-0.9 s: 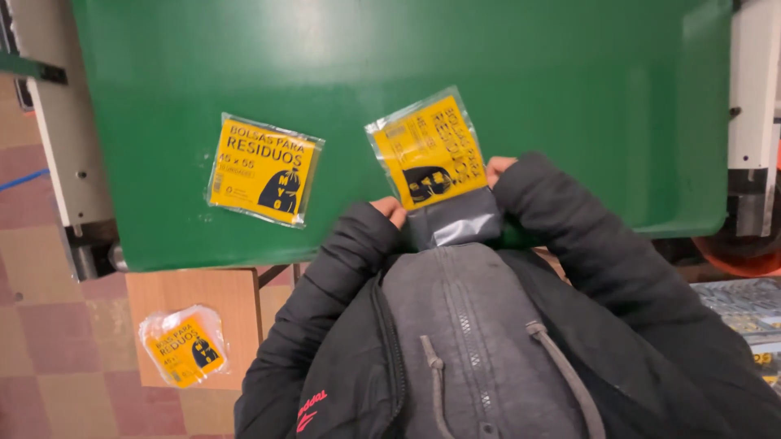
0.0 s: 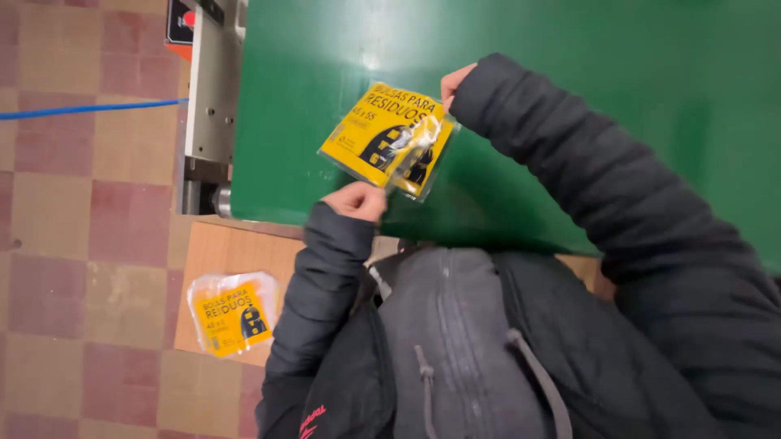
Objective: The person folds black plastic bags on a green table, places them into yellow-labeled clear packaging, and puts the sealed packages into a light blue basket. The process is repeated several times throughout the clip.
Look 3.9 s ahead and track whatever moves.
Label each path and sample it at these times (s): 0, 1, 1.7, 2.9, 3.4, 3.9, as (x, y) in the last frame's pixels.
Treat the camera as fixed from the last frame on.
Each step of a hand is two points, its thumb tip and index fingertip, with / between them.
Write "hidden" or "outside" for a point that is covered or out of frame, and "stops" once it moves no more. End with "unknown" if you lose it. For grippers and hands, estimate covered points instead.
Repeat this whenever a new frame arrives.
yellow-labeled package of black bags: (419, 154) (410, 151) (527, 194) (755, 308) outside hidden
yellow-labeled package of black bags: (372, 132) (403, 146) (528, 190) (766, 312) outside hidden
left hand: (374, 201)/(378, 213) (419, 159)/(385, 105) (488, 174)/(497, 143) (552, 276)/(551, 275) (534, 279)/(527, 277) (567, 330)/(542, 337)
right hand: (447, 141)/(445, 142) (450, 144)/(462, 136) (584, 180)/(581, 157) (773, 333)/outside (759, 285)/outside outside

